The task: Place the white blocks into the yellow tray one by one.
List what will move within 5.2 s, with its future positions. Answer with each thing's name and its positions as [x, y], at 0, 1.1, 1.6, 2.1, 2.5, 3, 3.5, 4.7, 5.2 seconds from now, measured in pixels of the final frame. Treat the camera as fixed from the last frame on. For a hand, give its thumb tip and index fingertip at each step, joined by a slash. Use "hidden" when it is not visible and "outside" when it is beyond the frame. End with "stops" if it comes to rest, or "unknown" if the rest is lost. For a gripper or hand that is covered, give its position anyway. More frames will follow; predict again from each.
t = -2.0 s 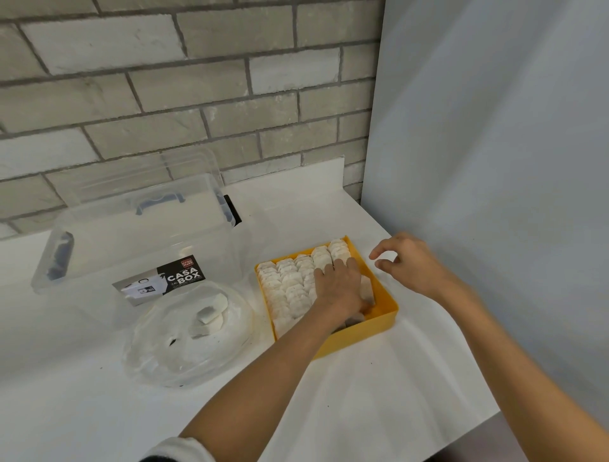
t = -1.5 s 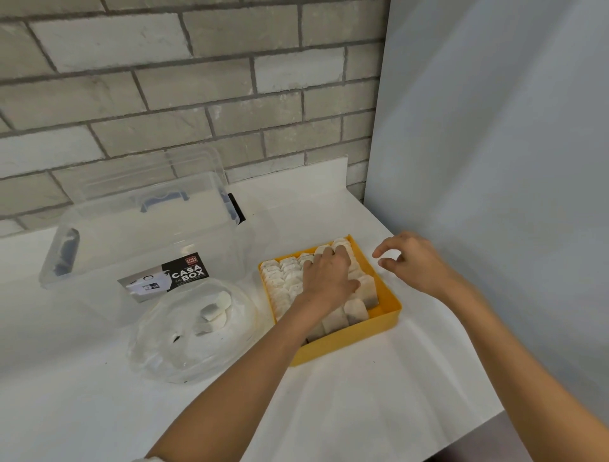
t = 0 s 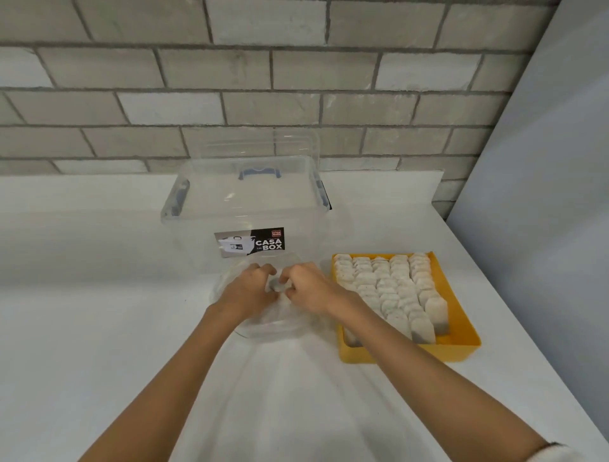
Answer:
white block: [284, 284] [299, 297] [370, 276] [450, 320] [450, 325] [448, 326] [448, 326] hidden hidden
white block: [272, 285] [267, 292] [316, 276] [347, 301] [354, 309] [382, 310] [424, 305] [446, 327] hidden
left hand: [276, 291]/[274, 271] [269, 299]/[268, 288] [317, 270]/[313, 274] [349, 295]/[344, 296] [359, 302]/[355, 305] [378, 302]/[375, 306] [422, 299]/[439, 303] [405, 306]/[411, 308] [387, 348]/[396, 347]
right hand: [290, 287]/[284, 282] [301, 281]/[297, 276] [374, 262]/[368, 263] [447, 299]/[439, 304] [452, 303]/[438, 311] [439, 298]/[426, 291] [430, 303]/[428, 293] [453, 303]/[445, 311] [443, 346]/[429, 348]

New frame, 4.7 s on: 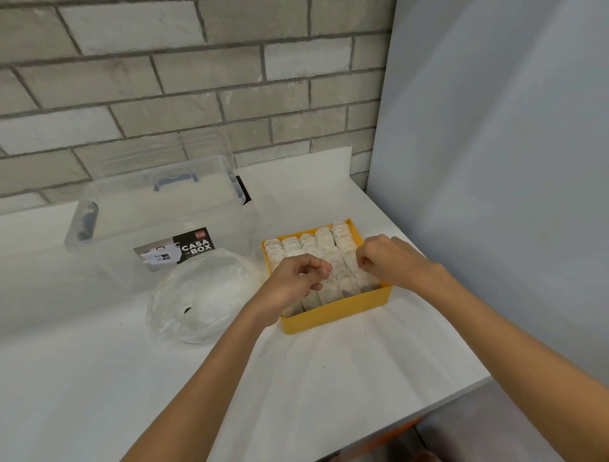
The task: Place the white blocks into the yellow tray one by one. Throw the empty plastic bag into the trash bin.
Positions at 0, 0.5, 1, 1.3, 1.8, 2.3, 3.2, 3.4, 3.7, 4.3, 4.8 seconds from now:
yellow tray: [324, 275] [320, 271] [303, 228] [294, 211] [289, 204] [291, 210] stops
clear plastic bag: [205, 296] [205, 296] [205, 296] [205, 296] [205, 296] [205, 296] [264, 314] [266, 313] [310, 340] [357, 378] outside
left hand: [325, 269]/[331, 269] [320, 309]/[327, 306] [297, 255]/[303, 251] [284, 234]/[290, 228] [280, 232]/[287, 218] [169, 280]/[148, 270] [231, 329]/[257, 297] [260, 307]/[262, 278] [282, 313]/[309, 295] [357, 397]/[357, 366] outside
right hand: [367, 256]/[363, 265] [365, 294]/[355, 299] [339, 240]/[328, 246] [322, 222]/[312, 223] [317, 211]/[306, 205] [238, 286]/[232, 256] [269, 285]/[267, 261] [260, 313]/[266, 278] [303, 329]/[297, 317] [382, 392]/[383, 355] outside

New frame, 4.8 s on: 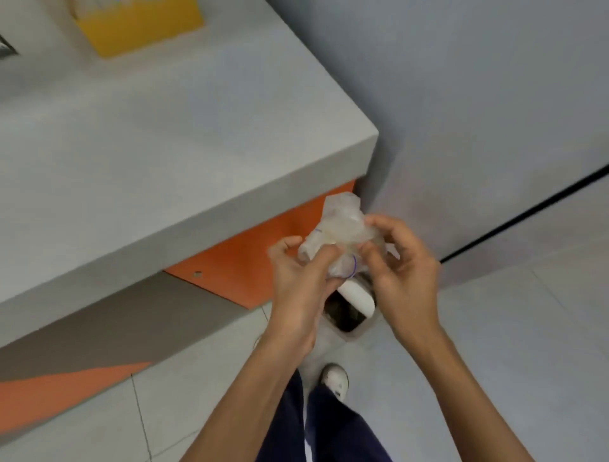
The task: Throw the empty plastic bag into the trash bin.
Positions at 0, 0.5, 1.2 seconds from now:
clear plastic bag: [340, 236] [350, 312] [342, 311]
left hand: [346, 246]/[313, 232] [346, 318]/[332, 313] [341, 322]/[338, 316]
right hand: [363, 241]/[358, 219] [363, 319]/[368, 314] [345, 326]/[346, 319]

